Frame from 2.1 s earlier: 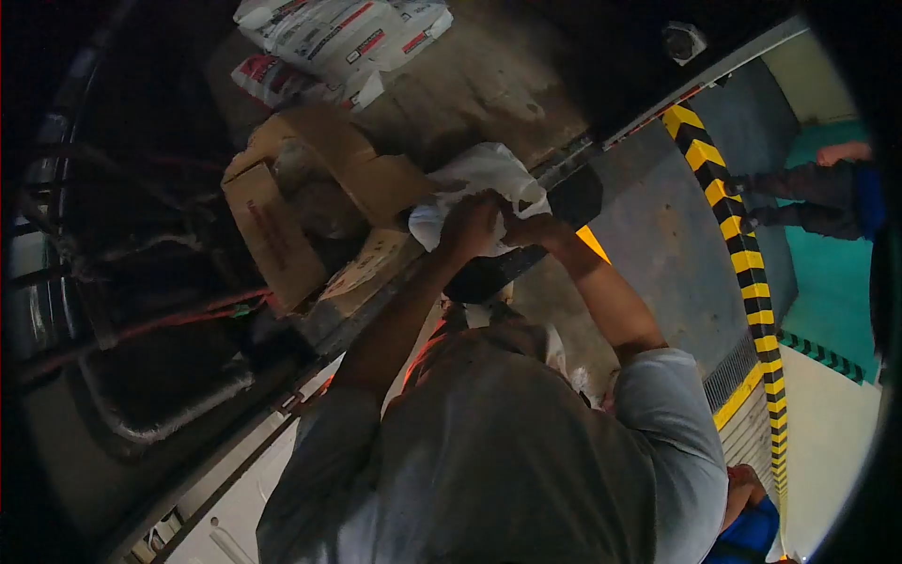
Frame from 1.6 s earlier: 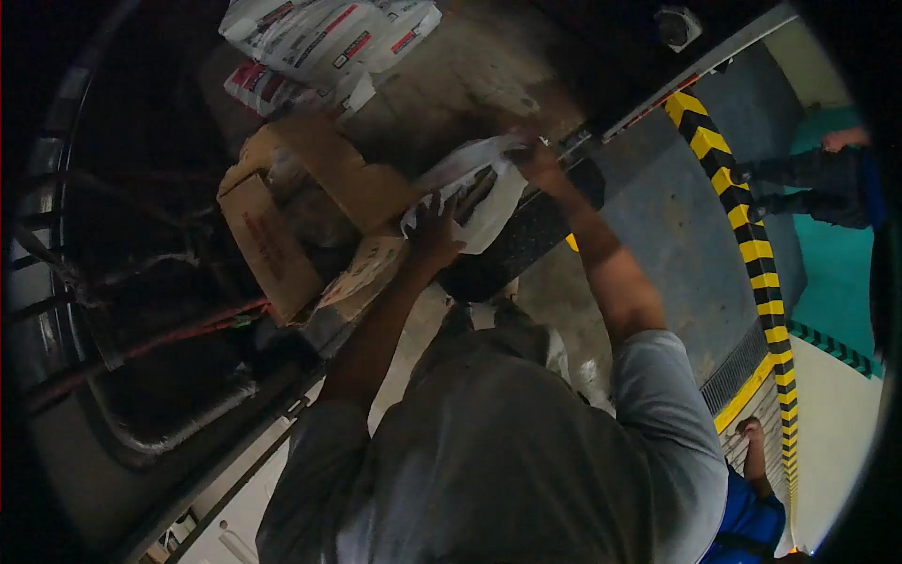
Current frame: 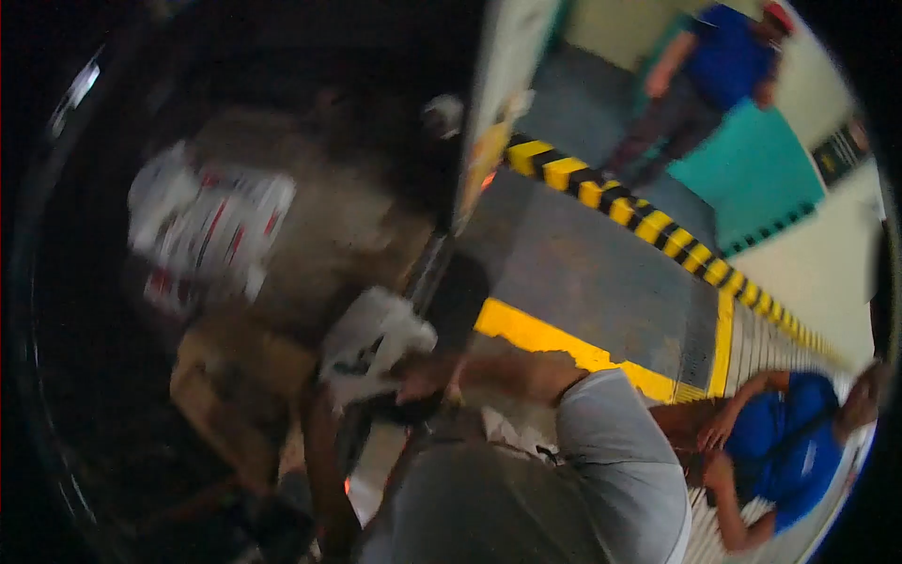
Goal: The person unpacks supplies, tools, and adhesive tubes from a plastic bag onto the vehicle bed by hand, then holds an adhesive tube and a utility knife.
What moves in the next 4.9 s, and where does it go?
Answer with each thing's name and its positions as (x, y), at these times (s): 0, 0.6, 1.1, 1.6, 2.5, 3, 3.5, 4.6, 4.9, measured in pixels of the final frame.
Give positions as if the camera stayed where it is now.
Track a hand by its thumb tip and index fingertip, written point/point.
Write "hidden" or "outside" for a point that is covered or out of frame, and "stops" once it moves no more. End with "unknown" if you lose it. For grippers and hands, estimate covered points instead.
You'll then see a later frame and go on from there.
white plastic bag: (374, 343) (381, 344) (316, 331) (297, 345) (290, 349) (318, 331) stops
left hand: (337, 391)/(336, 383) (331, 328)/(328, 327) (259, 259)/(262, 258) (256, 308)/(252, 312) (233, 325)/(241, 326) (255, 336)/(255, 331) (254, 329)/(254, 324) (260, 326)/(250, 321) (258, 313)/(251, 306)
right hand: (403, 391)/(387, 370) (408, 343)/(388, 325) (356, 349)/(340, 336) (308, 400)/(303, 387) (326, 391)/(310, 344) (337, 350)/(329, 322) (338, 344)/(330, 334) (322, 336)/(313, 320) (348, 353)/(353, 313)

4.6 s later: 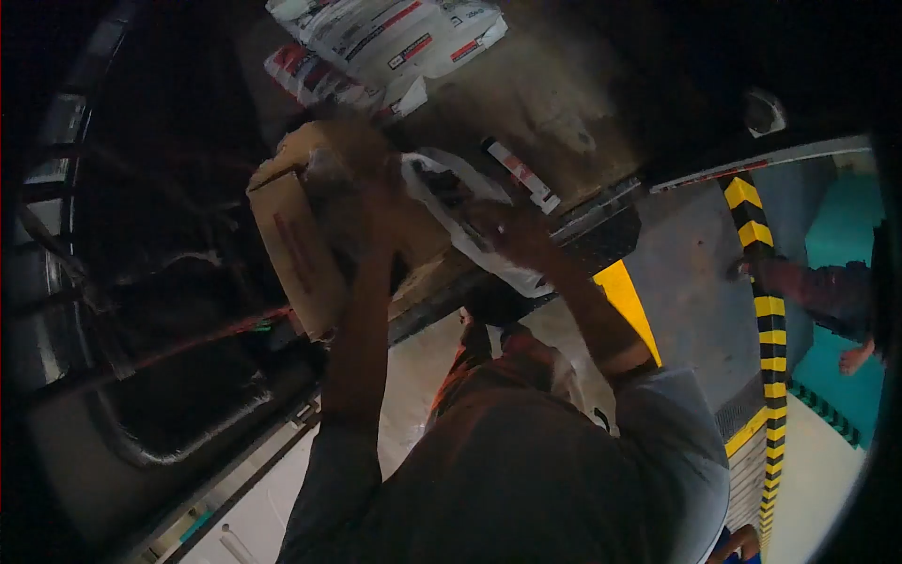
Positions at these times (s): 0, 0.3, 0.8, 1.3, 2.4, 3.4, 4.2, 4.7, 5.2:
chisel in dark packaging: hidden hidden hidden hidden hidden (531, 185) (511, 175) (501, 179) (514, 173)
chisel in dark packaging: hidden hidden hidden hidden hidden (524, 221) (509, 192) (498, 200) (509, 189)
left hand: (406, 170)/(394, 157) (404, 147)/(398, 135) (451, 197)/(459, 185) (429, 186)/(445, 156) (433, 246)/(430, 236) (434, 236)/(429, 233) (474, 260)/(476, 247) (466, 275)/(470, 266) (467, 276)/(467, 267)
right hand: (484, 226)/(482, 202) (493, 252)/(523, 213) (476, 254)/(511, 212) (481, 263)/(516, 228) (469, 238)/(465, 211) (558, 223)/(564, 219) (543, 222)/(555, 219) (518, 245)/(515, 225) (543, 216)/(541, 215)

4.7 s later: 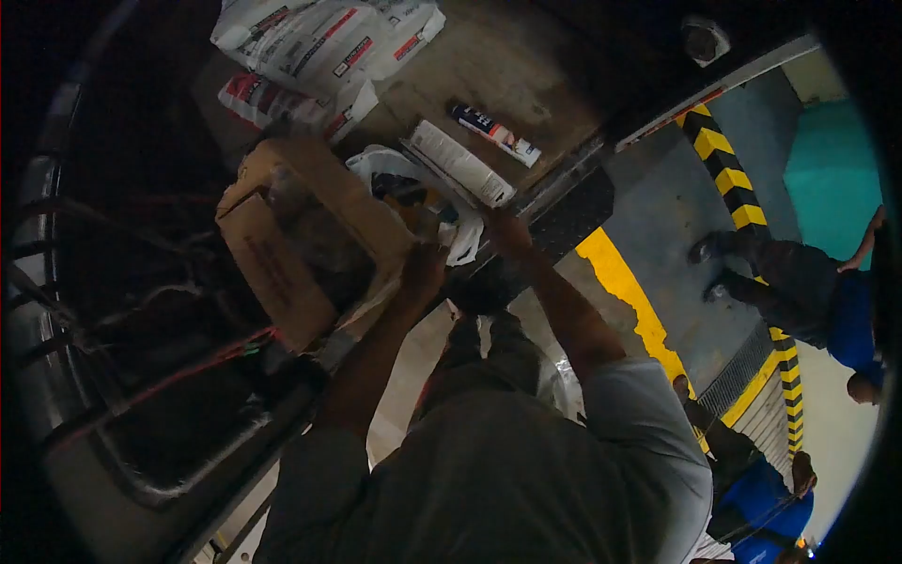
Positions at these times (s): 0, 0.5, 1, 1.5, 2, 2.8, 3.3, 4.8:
chisel in dark packaging: (461, 162) (471, 153) (463, 151) (467, 153) (472, 136) (489, 130) stops
chisel in dark packaging: (451, 172) (462, 159) (458, 158) (455, 143) stops
wide yellow paintbrush: (423, 211) (423, 211) (423, 211) (423, 211) (423, 211) (423, 211) (433, 200) (462, 170)
right hand: (489, 224)/(483, 206) (509, 190)/(506, 190) (506, 196)/(514, 175) (491, 219)/(486, 190) (494, 172)/(505, 147) (491, 175)/(491, 150) (449, 217)/(443, 207) (459, 198)/(459, 182)

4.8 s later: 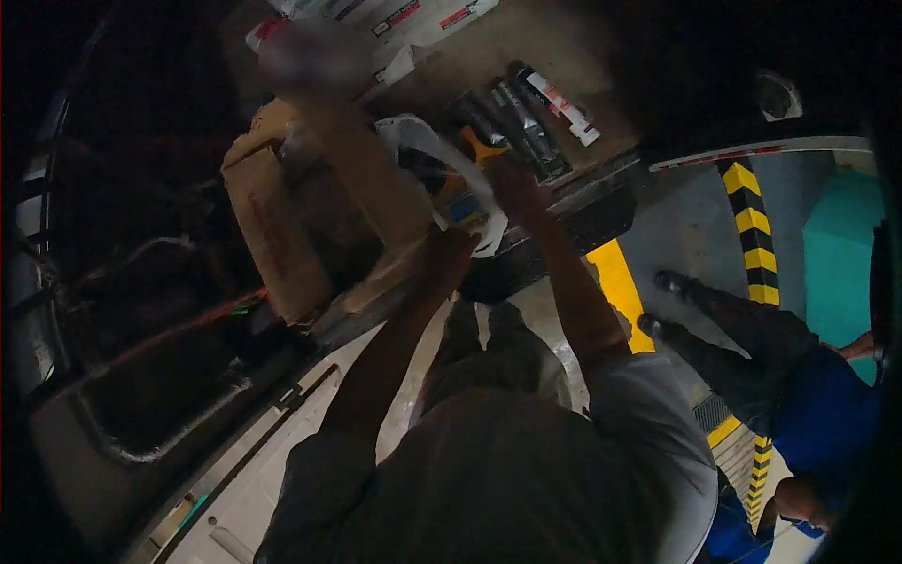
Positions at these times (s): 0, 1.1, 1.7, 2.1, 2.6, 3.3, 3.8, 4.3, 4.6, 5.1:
white plastic bag: (448, 180) (438, 168) (437, 173) (436, 167) (442, 178) (434, 172) (430, 158) (444, 167) (438, 167) (449, 163)
wide yellow paintbrush: (493, 161) (535, 150) (511, 153) (495, 151) stops
left hand: (465, 251)/(474, 239) (455, 252)/(454, 245) (450, 255)/(450, 248) (461, 250)/(461, 243) (454, 169)/(453, 150) (367, 120)/(366, 112) (369, 120)/(359, 115) (415, 126)/(417, 108) (434, 182)/(442, 172) (424, 201)/(435, 192)
right hand: (483, 187)/(486, 171) (570, 180)/(561, 171) (550, 175)/(544, 168) (478, 197)/(474, 183) (468, 201)/(464, 185) (421, 177)/(418, 153) (408, 158)/(409, 143) (550, 197)/(541, 186) (479, 195)/(489, 165) (505, 168)/(521, 137)

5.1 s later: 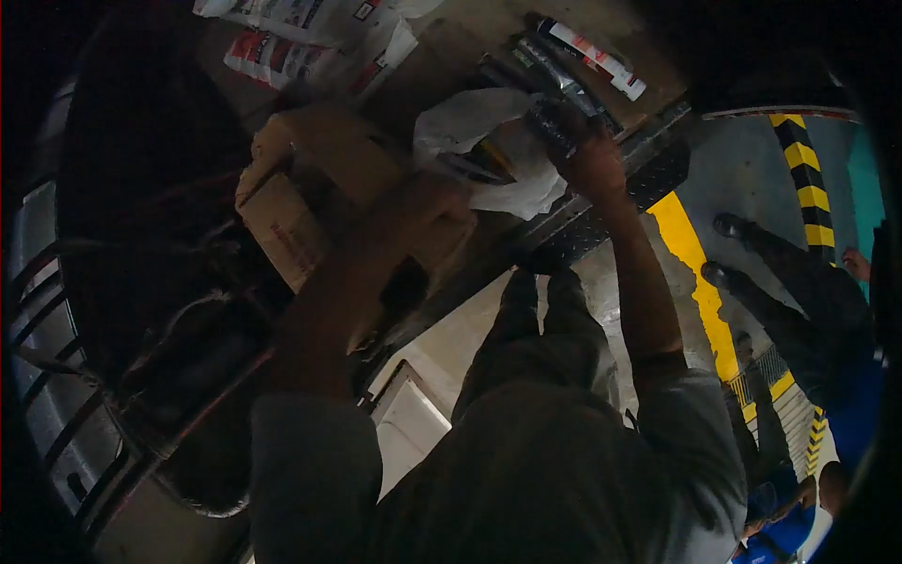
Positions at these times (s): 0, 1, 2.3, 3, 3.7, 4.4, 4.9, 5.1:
white plastic bag: (483, 148) (471, 146) (474, 155) (487, 159) (478, 157) (483, 163) (468, 168) (479, 173)
left hand: (465, 197)/(475, 183) (411, 153)/(425, 128) (424, 137)/(430, 122) (425, 147)/(428, 126) (442, 150)/(454, 123) (426, 136)/(420, 112) (411, 115)/(410, 110) (419, 118)/(415, 111)
right hand: (550, 148)/(562, 108) (447, 156)/(441, 130) (510, 119)/(499, 110) (503, 137)/(476, 126) (467, 163)/(463, 147) (482, 192)/(478, 171) (487, 209)/(479, 186) (479, 203)/(481, 181)

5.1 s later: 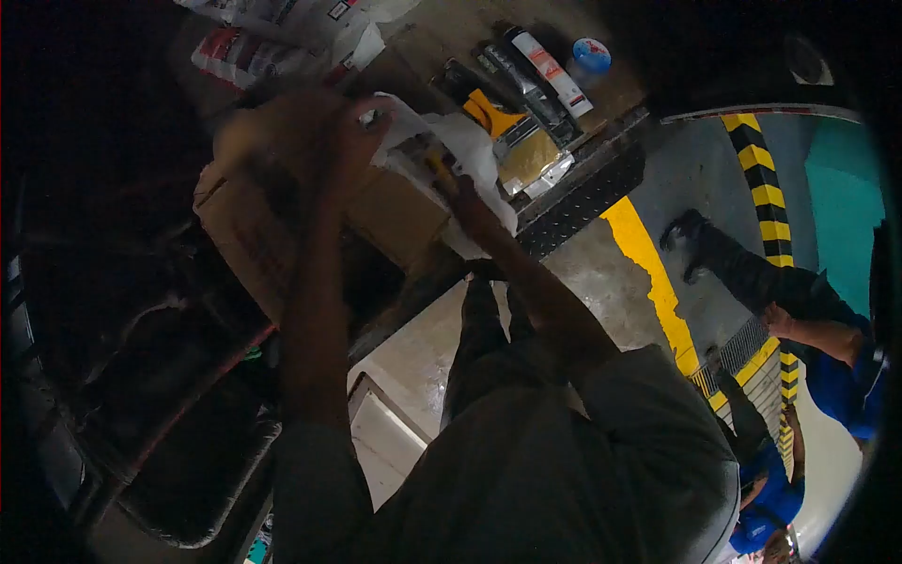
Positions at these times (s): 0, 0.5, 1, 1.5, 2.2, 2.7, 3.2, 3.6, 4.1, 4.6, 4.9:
white plastic bag: (447, 169) (451, 169) (454, 167) (456, 171) (524, 134) (534, 158) (496, 132) (365, 32) (372, 51) stops
wide yellow paintbrush: (514, 138) (514, 138) (514, 138) (514, 138) (514, 138) (514, 138) (514, 138) (514, 138) (501, 121) (460, 166) (477, 156)
bunch of small brushes and cutting discs: (435, 165) (436, 160) (438, 155) (454, 154) (527, 149) (518, 176) (719, 167) (595, 188) (548, 168) (527, 194) (561, 197)
left hand: (390, 113)/(386, 106) (395, 118)/(392, 110) (397, 119)/(393, 111) (401, 121)/(396, 109) (442, 113)/(440, 70) (443, 115)/(437, 59) (373, 87)/(398, 19) (242, 50)/(266, 12) (517, 145)/(516, 127) (441, 171)/(433, 159) (458, 155)/(450, 145)
right hand: (442, 203)/(444, 182) (439, 185)/(446, 166) (437, 170)/(453, 151) (455, 197)/(454, 167) (531, 179)/(536, 162) (545, 196)/(541, 169) (705, 171)/(701, 168) (599, 196)/(602, 194) (545, 175)/(546, 162) (525, 199)/(534, 184) (558, 201)/(562, 186)

